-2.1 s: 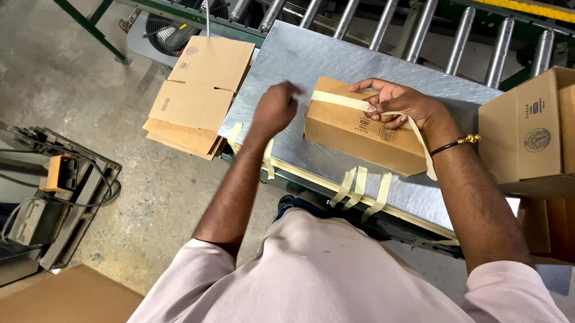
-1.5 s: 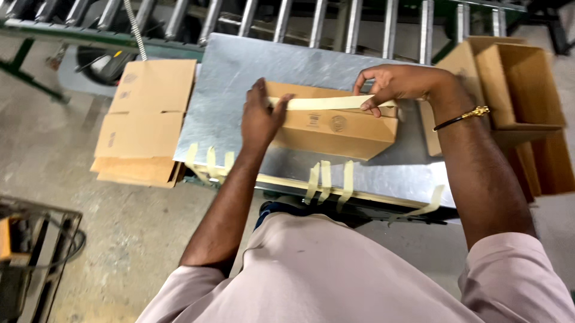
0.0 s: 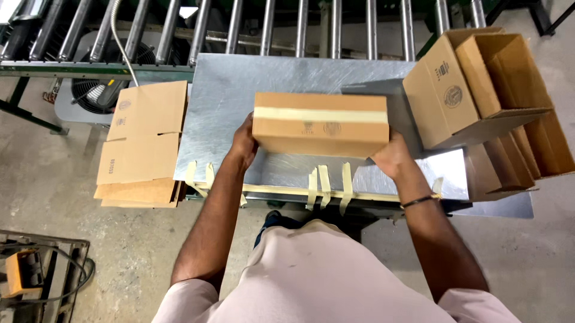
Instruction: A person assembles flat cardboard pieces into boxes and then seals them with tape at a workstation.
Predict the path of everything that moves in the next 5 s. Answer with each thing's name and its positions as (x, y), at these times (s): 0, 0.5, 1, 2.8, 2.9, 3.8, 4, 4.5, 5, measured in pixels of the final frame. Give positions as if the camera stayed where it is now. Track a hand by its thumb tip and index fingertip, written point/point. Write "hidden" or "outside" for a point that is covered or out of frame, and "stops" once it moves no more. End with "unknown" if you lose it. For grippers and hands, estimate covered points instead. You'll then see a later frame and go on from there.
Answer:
long cardboard box: (321, 125) (352, 105) (369, 81) (381, 80) stops
tan cardboard box with round stamp: (142, 133) (142, 133) (142, 133) (233, 132) (245, 143) (289, 130) (293, 127) (297, 121) (289, 124)
left hand: (254, 114)/(262, 108) (272, 85)/(283, 75) (315, 101)/(299, 76) (132, 164)/(121, 118) (179, 173)/(171, 118) (219, 188)/(242, 123) (262, 182)/(261, 122) (269, 130)/(232, 78) (259, 123)/(260, 100)
right hand: (382, 124)/(369, 120) (369, 158)/(414, 119) (383, 135)/(403, 113) (321, 132)/(330, 120) (298, 150)/(322, 108) (335, 142)/(360, 134) (337, 160)/(331, 131) (320, 137)/(358, 89) (320, 126)/(319, 113)

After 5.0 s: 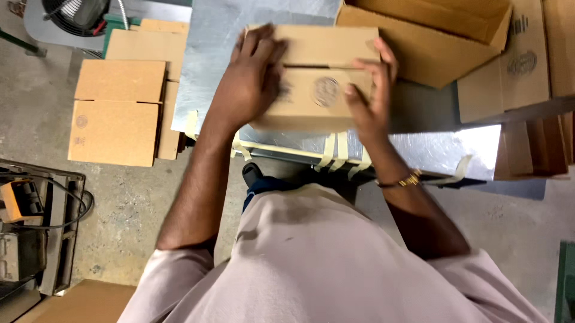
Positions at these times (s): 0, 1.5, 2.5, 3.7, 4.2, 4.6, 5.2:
tan cardboard box with round stamp: (313, 77) (312, 76) (301, 86) (301, 80) (305, 80) stops
strip of masking tape: (362, 163) (359, 102) (289, 38) (286, 54) (299, 50) (316, 54) (318, 63)
left hand: (278, 73)/(280, 42) (307, 72)/(282, 24) (266, 13)/(265, 22) (241, 55)/(236, 70) (260, 73)/(242, 58) (292, 73)/(272, 49) (289, 76)/(271, 51)
right hand: (352, 85)/(352, 67) (369, 131)/(360, 129) (304, 67)/(291, 46) (327, 44)/(328, 22) (326, 38)/(323, 14) (337, 46)/(333, 20) (363, 63)/(379, 63)

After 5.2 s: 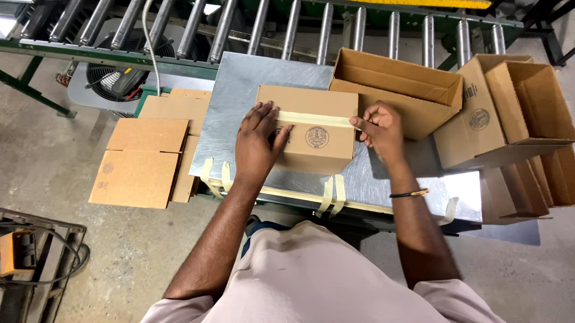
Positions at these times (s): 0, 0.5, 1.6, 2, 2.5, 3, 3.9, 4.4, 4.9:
tan cardboard box with round stamp: (307, 128) (309, 129) (265, 105) (267, 82) stops
small orange-brown cardboard box: (139, 161) (139, 161) (139, 161) (139, 161) (147, 164) (125, 137) (396, 182) (412, 161) (404, 148)
left hand: (291, 127)/(277, 109) (275, 112)/(249, 100) (234, 132)/(212, 107) (248, 108)/(225, 95) (138, 152)/(109, 167) (60, 172)/(54, 168) (349, 175)/(342, 145) (380, 182)/(387, 150) (375, 147)/(361, 114)
right hand: (350, 118)/(364, 119) (361, 118)/(353, 126) (309, 153)/(328, 122) (308, 141)/(324, 117) (363, 229)/(367, 222) (361, 206)/(364, 195) (452, 185)/(469, 179) (468, 204)/(445, 153) (425, 157)/(429, 141)

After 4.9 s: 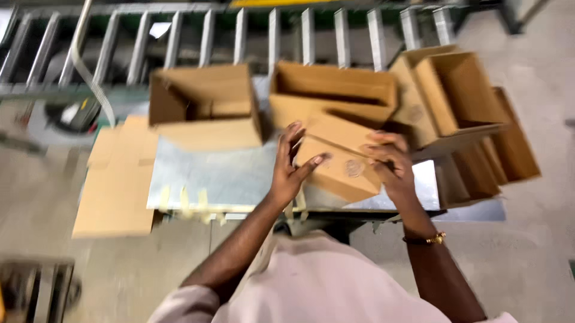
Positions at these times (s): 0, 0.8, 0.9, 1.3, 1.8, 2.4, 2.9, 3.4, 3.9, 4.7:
small orange-brown cardboard box: (341, 157) (337, 160) (338, 161) (344, 164) (344, 162) (340, 159) (330, 162) (332, 156) (340, 156) (219, 52)
strip of masking tape: (203, 201) (202, 213) (218, 225) (381, 179) (369, 159) (359, 155) (349, 153) (331, 146) (341, 150) hidden
left hand: (316, 159)/(298, 128) (204, 219)/(210, 222) (224, 227)/(232, 225) (362, 175)/(371, 178) (366, 155)/(361, 160) (368, 155)/(363, 160) (335, 145)/(328, 150) (293, 135)/(292, 123) (296, 138)/(296, 143) (174, 143)/(143, 94)
right hand: (366, 161)/(368, 144) (364, 161)/(368, 156) (364, 161)/(366, 155) (384, 166)/(367, 147) (399, 163)/(395, 163) (378, 172)/(383, 170) (343, 177)/(368, 136) (345, 178)/(367, 136) (348, 176)/(390, 137) (269, 102)/(295, 55)

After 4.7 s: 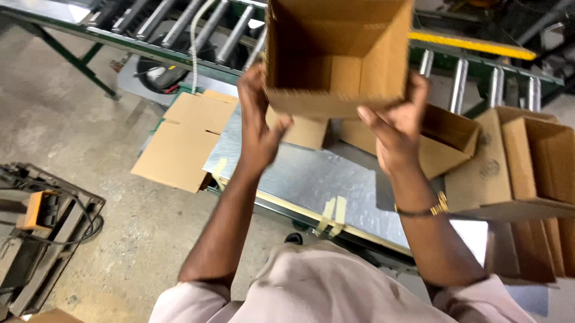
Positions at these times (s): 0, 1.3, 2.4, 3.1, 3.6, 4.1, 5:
small orange-brown cardboard box: (337, 54) (294, 93) stops
plain tan cardboard box: (182, 142) (189, 140) (144, 216) (413, 182) (412, 176) (412, 179) (402, 184)
left hand: (286, 117)/(269, 70) (168, 161)/(144, 177) (32, 237)/(27, 262) (364, 200)/(355, 145) (380, 192)/(371, 167) (368, 181)/(364, 166) (320, 236)/(311, 227)
right hand: (364, 110)/(407, 76) (339, 111)/(360, 93) (386, 228)/(408, 164) (474, 210)/(502, 193) (469, 250)/(442, 188) (431, 213)/(435, 190) (419, 209)/(444, 207)

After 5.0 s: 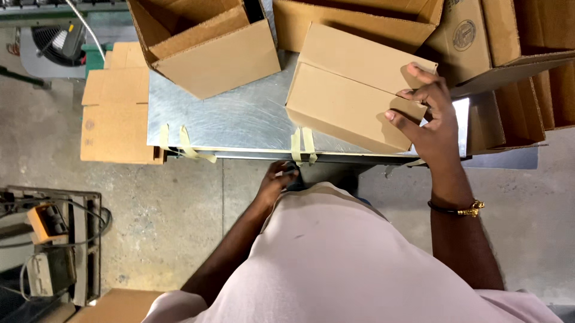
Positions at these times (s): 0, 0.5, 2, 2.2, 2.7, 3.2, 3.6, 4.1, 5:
strip of masking tape: (296, 145) (293, 156) (409, 111) (395, 104) (395, 94) (404, 103) (397, 98) (385, 101) (364, 103)
left hand: (296, 168)/(288, 161) (292, 164)/(287, 159) (407, 96)/(408, 97) (405, 98)/(406, 98) (407, 94)/(407, 94) (405, 96)/(405, 95) (407, 95)/(408, 94) (408, 96)/(410, 96) (393, 91)/(399, 91)
right hand: (382, 113)/(409, 102) (388, 111)/(406, 101) (496, 90)/(456, 73) (437, 95)/(435, 82) (422, 108)/(430, 89) (428, 94)/(410, 99) (427, 95)/(428, 98) (422, 99)/(420, 101) (380, 111)/(425, 59)

